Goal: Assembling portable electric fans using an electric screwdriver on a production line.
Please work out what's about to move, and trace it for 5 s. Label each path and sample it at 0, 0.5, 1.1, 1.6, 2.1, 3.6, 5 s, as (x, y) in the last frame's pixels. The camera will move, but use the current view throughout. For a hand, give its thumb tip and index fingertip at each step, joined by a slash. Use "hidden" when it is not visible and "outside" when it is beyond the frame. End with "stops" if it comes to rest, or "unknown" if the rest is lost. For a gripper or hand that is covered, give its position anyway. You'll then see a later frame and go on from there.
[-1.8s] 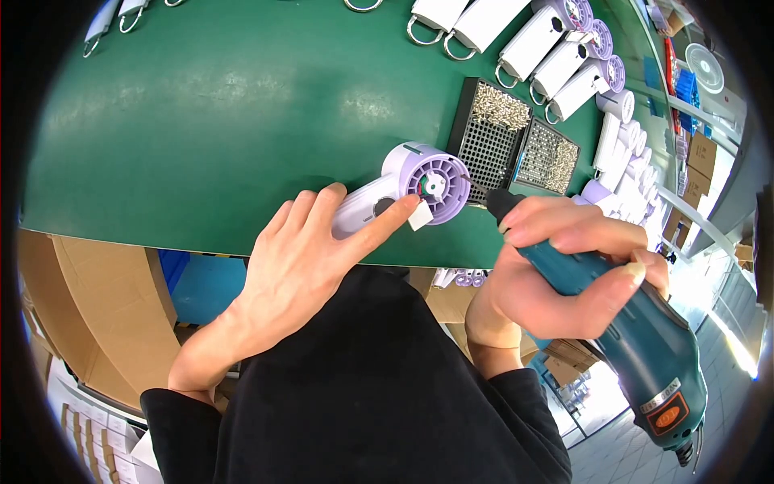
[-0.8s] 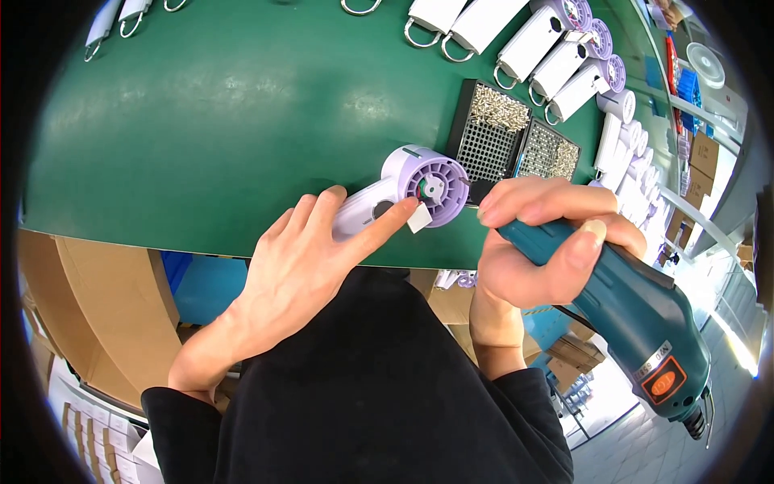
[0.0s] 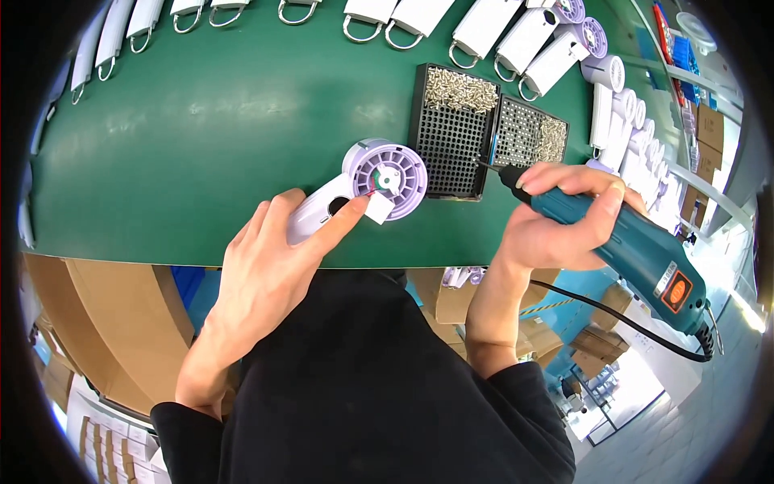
teal electric screwdriver: (617, 240) (619, 250) (563, 305) (476, 313) (519, 363) (616, 254) (536, 352)
left hand: (308, 239)/(357, 201) (309, 240)/(363, 200) (315, 241)/(368, 198) (317, 247)/(370, 200) (315, 246)/(368, 202) (310, 241)/(367, 188) (327, 243)/(376, 185)
right hand: (612, 182)/(608, 177) (635, 209)/(626, 196) (630, 323)/(639, 223) (415, 213)/(468, 160) (559, 363)/(586, 251) (621, 207)/(618, 198) (476, 295)/(511, 257)

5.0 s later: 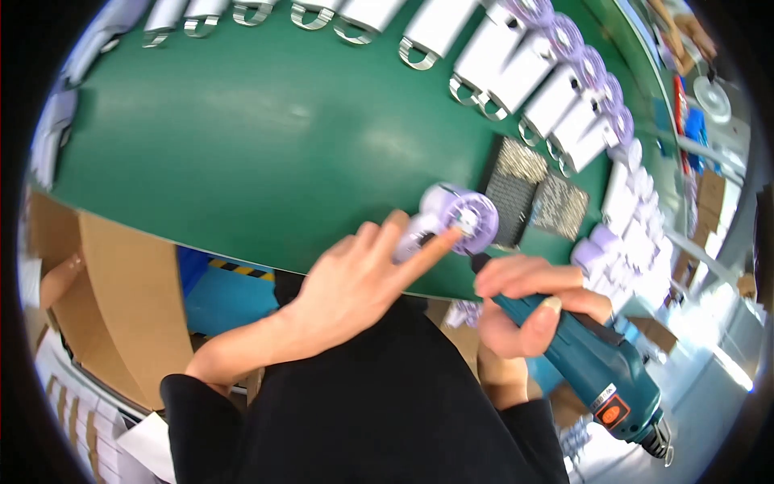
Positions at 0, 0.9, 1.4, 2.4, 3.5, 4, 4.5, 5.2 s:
teal electric screwdriver: (578, 353) (605, 320) (598, 321) (620, 305) (599, 336) (577, 334) (571, 337) (627, 284)
white and purple handheld fan: (435, 227) (141, 93) (135, 96) stops
white and purple handheld fan: hidden hidden (59, 135) (407, 180) (451, 166) (447, 164) (446, 165) (415, 204)
left hand: (389, 267)/(450, 227) (153, 118)/(128, 92) (72, 148)/(55, 142) (390, 210)/(381, 172) (457, 207)/(451, 165) (458, 209)/(450, 165) (457, 209)/(449, 164) (366, 233)/(391, 186)
right hand: (549, 315)/(563, 294) (624, 306)/(627, 283) (628, 300)/(622, 285) (622, 269)/(628, 263) (616, 344)/(632, 304) (568, 337)/(592, 299) (558, 339)/(567, 304) (629, 244)/(628, 238)

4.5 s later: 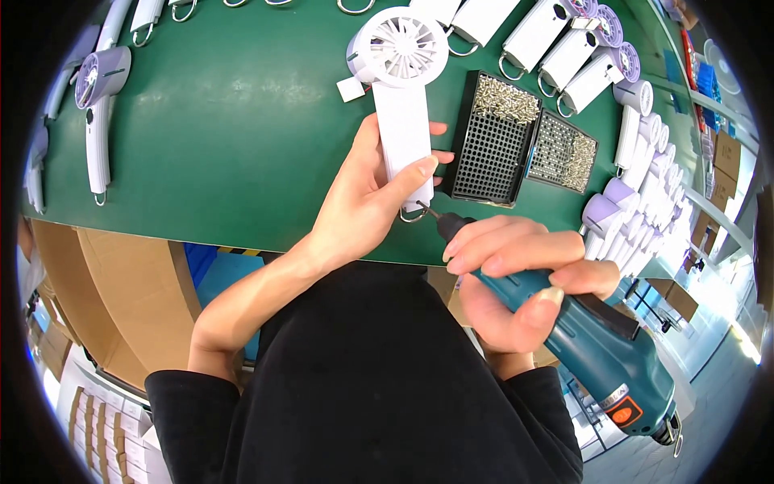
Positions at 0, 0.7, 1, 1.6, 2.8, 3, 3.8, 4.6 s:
teal electric screwdriver: (568, 322) (646, 247) (641, 242) (637, 319) (628, 260) (632, 265) (643, 211) (632, 292)
white and purple handheld fan: (402, 109) (368, 158) (371, 162) (401, 183) (402, 182) (403, 182) (331, 135) (331, 135)
left hand: (429, 160)/(418, 111) (332, 198)/(343, 143) (334, 201)/(351, 155) (341, 222)/(409, 188) (352, 224)/(406, 191) (352, 223)/(403, 188) (341, 198)/(351, 165) (481, 180)/(493, 171)
right hand: (549, 324)/(564, 274) (647, 195)/(645, 189) (637, 189)/(635, 185) (681, 333)/(698, 277) (609, 193)/(622, 175) (602, 194)/(634, 174) (646, 158)/(642, 153) (657, 273)/(661, 251)

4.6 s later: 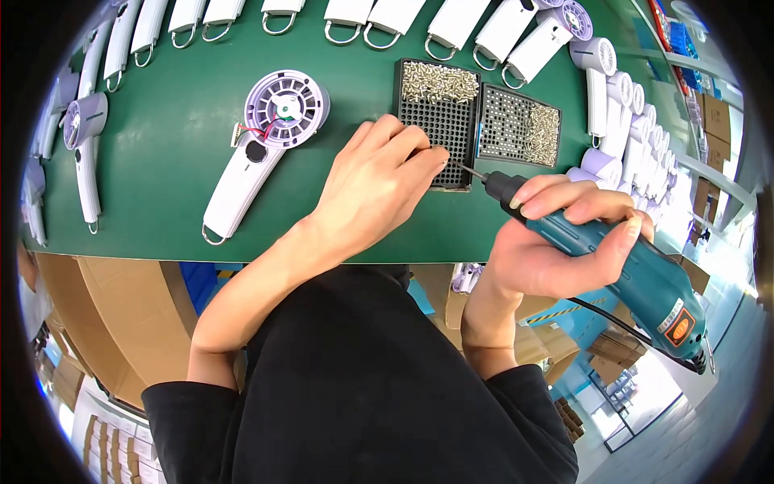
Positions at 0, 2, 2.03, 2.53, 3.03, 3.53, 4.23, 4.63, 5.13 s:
teal electric screwdriver: (611, 260) (446, 296) (436, 290) (439, 272) (378, 280) (404, 289) (587, 212) (594, 222) (594, 225)
white and purple handheld fan: (261, 151) (318, 180) (319, 179) (320, 180) (320, 173) (321, 170) (289, 179) stops
left hand: (430, 169)/(439, 156) (312, 217)/(296, 162) (312, 220)/(298, 163) (312, 223)/(297, 162) (304, 220)/(332, 165) (310, 219)/(319, 179) (308, 214)/(272, 175) (369, 221)/(372, 194) (369, 216)/(370, 192)
right hand: (638, 231)/(639, 205) (533, 337)/(496, 139) (516, 326)/(484, 138) (437, 278)/(501, 158) (365, 259)/(406, 169) (402, 280)/(424, 170) (574, 148)/(581, 145) (578, 154)/(587, 146) (576, 159)/(582, 152)

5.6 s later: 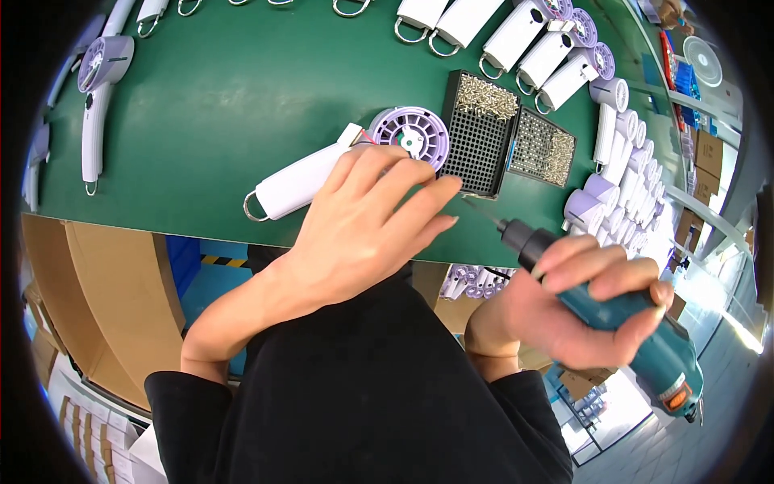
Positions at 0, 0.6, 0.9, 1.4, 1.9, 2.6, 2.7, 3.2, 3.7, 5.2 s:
teal electric screwdriver: (611, 315) (595, 355) (588, 346) (588, 336) (609, 251) (553, 155) (550, 147) (587, 181) (630, 286) (593, 260)
white and purple handheld fan: (345, 163) (345, 163) (345, 163) (345, 163) (356, 162) (363, 160) (363, 159) (365, 157) (366, 148) (136, 84)
left hand: (426, 216)/(448, 183) (402, 204)/(427, 230) (401, 196)/(437, 222) (395, 204)/(441, 215) (343, 195)/(399, 144) (359, 196)/(401, 146) (358, 195)/(400, 147) (354, 193)/(399, 146) (348, 193)/(380, 140) (160, 96)/(125, 91)
right hand: (655, 325)/(672, 276) (645, 416)/(666, 353) (641, 414)/(666, 349) (644, 402)/(672, 329) (687, 287)/(691, 143) (511, 75)/(548, 61) (505, 71)/(537, 64) (438, 80)/(486, 59) (640, 276)/(637, 243) (605, 242)/(579, 232)

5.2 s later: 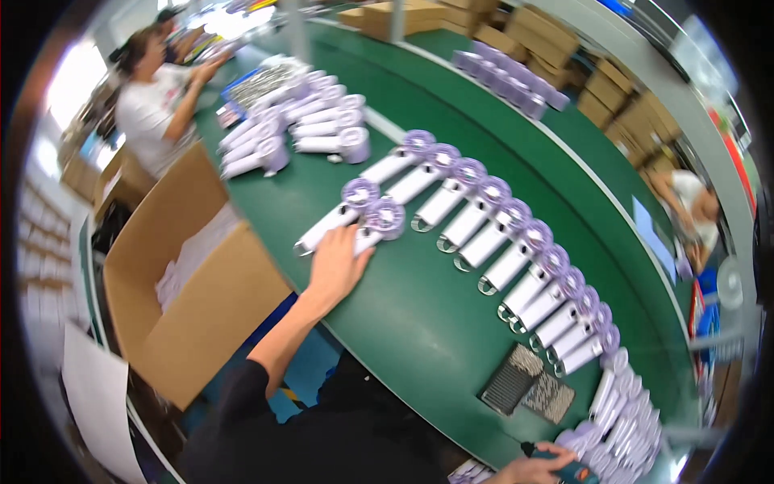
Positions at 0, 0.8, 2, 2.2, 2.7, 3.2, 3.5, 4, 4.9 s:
teal electric screwdriver: (562, 466) (556, 459) (563, 450) (561, 447) (578, 453) (578, 438) (576, 452) outside (536, 449)
white and purple handheld fan: (258, 157) (253, 148) (406, 294) (419, 310) (412, 304) (446, 331) (438, 309) (431, 302) (442, 305)
white and purple handheld fan: hidden hidden (391, 255) (404, 275) (404, 272) (407, 281) stops
left hand: (370, 252)/(356, 227) (235, 172)/(243, 148) (384, 319)/(381, 286) (404, 332)/(398, 307) (396, 323)/(391, 301) (447, 362)/(434, 348) (429, 332)/(419, 313) (419, 314)/(421, 286) (470, 420)/(484, 411)
right hand: (574, 453)/(557, 448) (564, 438)/(566, 435) (564, 426)/(565, 427) (565, 427)/(562, 430) (593, 435)/(594, 429) (586, 417)/(588, 416) (594, 445)/(586, 437) outside (534, 478)/(526, 447)

